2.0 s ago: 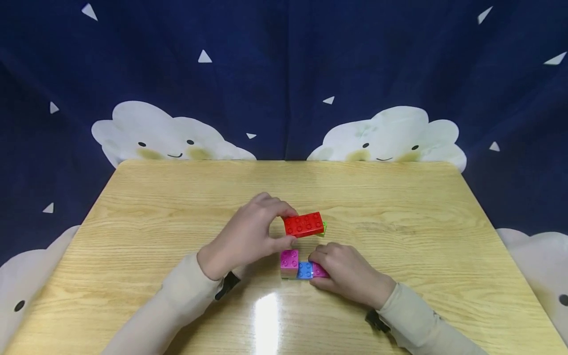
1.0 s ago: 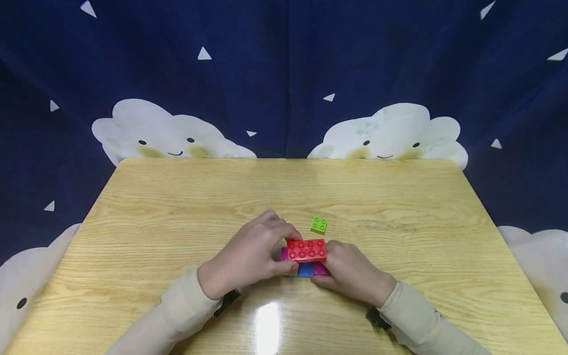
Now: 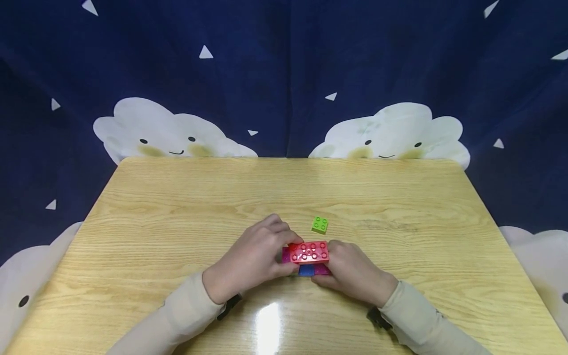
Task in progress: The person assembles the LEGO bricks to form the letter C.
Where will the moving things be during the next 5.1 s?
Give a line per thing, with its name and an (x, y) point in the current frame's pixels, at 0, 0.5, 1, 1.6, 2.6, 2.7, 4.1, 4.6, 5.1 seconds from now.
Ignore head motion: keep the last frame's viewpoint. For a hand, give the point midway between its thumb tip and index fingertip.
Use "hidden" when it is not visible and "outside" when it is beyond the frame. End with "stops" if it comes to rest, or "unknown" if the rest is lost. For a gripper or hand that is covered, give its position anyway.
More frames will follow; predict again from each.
right hand: (312, 267) (312, 268) (312, 267) (306, 258) (303, 266) (303, 266) (316, 254) (333, 218) (324, 219)

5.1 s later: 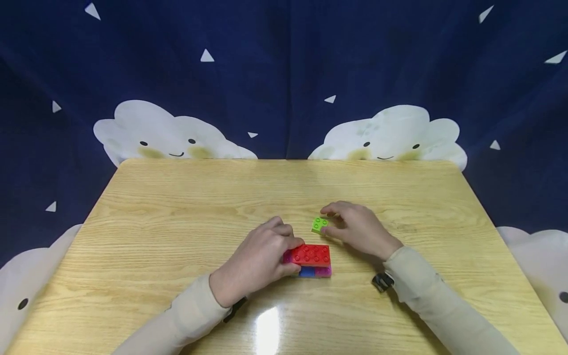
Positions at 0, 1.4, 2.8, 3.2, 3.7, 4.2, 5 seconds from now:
lime green 2x2 LEGO brick: (319, 225) (328, 229) (333, 256) (333, 258) stops
left hand: (303, 259) (302, 259) (304, 260) (304, 259) (311, 261) (325, 260) (324, 262)
right hand: (323, 220) (329, 232) (324, 257) (323, 259) (324, 259) (325, 261) (329, 264)

